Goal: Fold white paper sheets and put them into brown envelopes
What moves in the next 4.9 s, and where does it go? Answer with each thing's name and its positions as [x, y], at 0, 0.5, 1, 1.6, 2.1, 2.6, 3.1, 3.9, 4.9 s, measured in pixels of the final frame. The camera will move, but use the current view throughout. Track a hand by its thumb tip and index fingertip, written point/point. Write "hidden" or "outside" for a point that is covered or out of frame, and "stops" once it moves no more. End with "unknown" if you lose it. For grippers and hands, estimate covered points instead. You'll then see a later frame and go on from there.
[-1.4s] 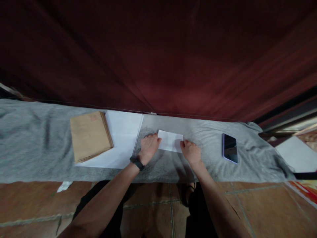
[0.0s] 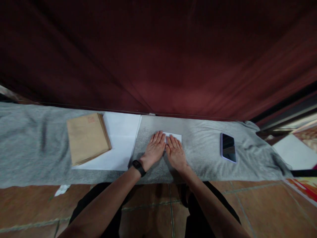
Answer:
left hand: [163, 144]/[165, 135] [165, 144]/[162, 134] [165, 144]/[164, 133] [173, 151]/[175, 140] [169, 148]/[171, 138] [162, 144]/[161, 134] [160, 143]/[159, 133] [160, 143]/[159, 133] [164, 145]/[164, 135]
right hand: [167, 147]/[167, 138] [173, 145]/[176, 136] [179, 146]/[181, 137] [172, 145]/[172, 135] [168, 146]/[169, 136] [172, 147]/[175, 137] [179, 146]/[181, 137] [175, 150]/[178, 139] [176, 150]/[179, 139]

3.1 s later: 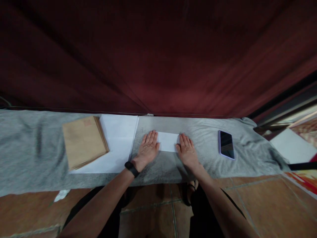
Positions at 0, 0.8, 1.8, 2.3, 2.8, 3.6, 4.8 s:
folded white paper sheet: [167, 142] [167, 142] [168, 142] [167, 142] [167, 142] [166, 142] [173, 136]
left hand: [158, 144]/[157, 134] [158, 144]/[157, 134] [162, 146]/[162, 135] [160, 145]/[159, 135] [159, 145]/[158, 135] [156, 141]/[157, 133] [163, 139]/[160, 132]
right hand: [177, 146]/[179, 136] [173, 150]/[176, 139] [174, 150]/[177, 138] [175, 149]/[176, 138] [170, 153]/[172, 141] [168, 152]/[168, 142] [179, 136]/[174, 136]

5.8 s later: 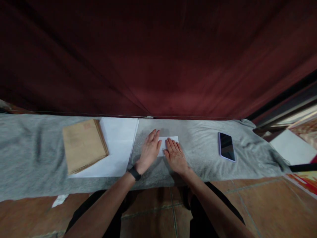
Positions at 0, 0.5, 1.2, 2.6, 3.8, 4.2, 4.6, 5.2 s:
left hand: [160, 143]/[161, 132] [167, 150]/[165, 140] [164, 152]/[161, 140] [168, 155]/[166, 142] [160, 151]/[158, 140] [158, 152]/[159, 142] [162, 160]/[165, 150] [163, 152]/[162, 142]
right hand: [166, 152]/[166, 142] [171, 150]/[170, 140] [175, 147]/[176, 137] [172, 150]/[174, 140] [169, 148]/[172, 138] [171, 149]/[173, 139] [172, 150]/[175, 140] [167, 151]/[167, 141]

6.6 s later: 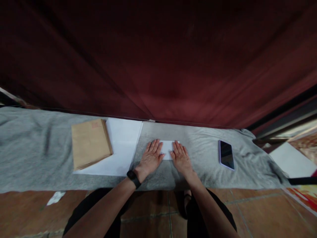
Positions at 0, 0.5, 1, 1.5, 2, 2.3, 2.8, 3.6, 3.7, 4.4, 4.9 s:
folded white paper sheet: [167, 150] [168, 151] [168, 149] [168, 149] [169, 149] [169, 139] [165, 143] [167, 142] [163, 149] [162, 153] [166, 153]
left hand: [163, 155]/[162, 144] [164, 156]/[165, 146] [159, 152]/[161, 143] [166, 157]/[163, 144] [171, 162]/[164, 145] [165, 146]/[167, 143] [162, 140]/[162, 138] [151, 133]/[160, 135] [160, 139]/[166, 139] [161, 142]/[160, 144] [173, 158]/[173, 147]
right hand: [172, 153]/[173, 143] [174, 154]/[176, 143] [178, 153]/[178, 142] [176, 152]/[176, 143] [178, 148]/[178, 150] [184, 141]/[178, 143] [173, 145]/[173, 148] [172, 148]/[171, 146] [168, 154]/[166, 152] [172, 148]/[170, 150] [175, 151]/[175, 154]

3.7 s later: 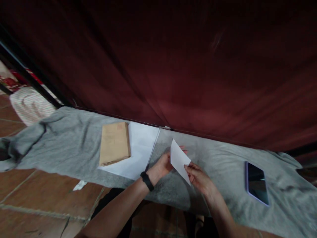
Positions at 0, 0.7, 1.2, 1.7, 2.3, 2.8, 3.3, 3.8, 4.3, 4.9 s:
left hand: [178, 150]/[184, 151] [178, 153]/[177, 154] [189, 172]/[189, 160] [184, 169]/[186, 158] [176, 163]/[175, 151] [172, 159]/[173, 149] [171, 149]/[172, 146] [175, 156]/[173, 157] [173, 157]/[173, 155] [171, 156]/[172, 151]
right hand: [185, 167]/[182, 164] [189, 161]/[187, 162] [192, 165]/[191, 167] [186, 165]/[186, 154] [185, 166]/[188, 155] [188, 165]/[191, 155] [191, 169]/[190, 157] [198, 159]/[196, 160] [195, 161]/[195, 153] [181, 165]/[181, 155]

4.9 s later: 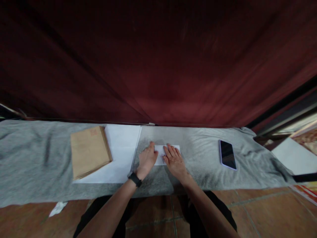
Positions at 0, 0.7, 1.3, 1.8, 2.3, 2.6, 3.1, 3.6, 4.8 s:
folded white paper sheet: [166, 155] [167, 155] [169, 155] [168, 156] [170, 143] [169, 154] stops
left hand: [155, 152]/[155, 146] [168, 158]/[163, 146] [166, 157]/[160, 146] [161, 155]/[160, 143] [157, 151]/[160, 151] [160, 162]/[164, 161] [164, 160]/[165, 152] [166, 161]/[165, 149] [164, 164]/[163, 152]
right hand: [165, 157]/[164, 148] [171, 157]/[171, 147] [178, 152]/[176, 145] [180, 149]/[175, 148] [183, 149]/[180, 149] [183, 158]/[179, 159] [170, 159]/[168, 150] [172, 158]/[172, 148] [174, 157]/[176, 148]

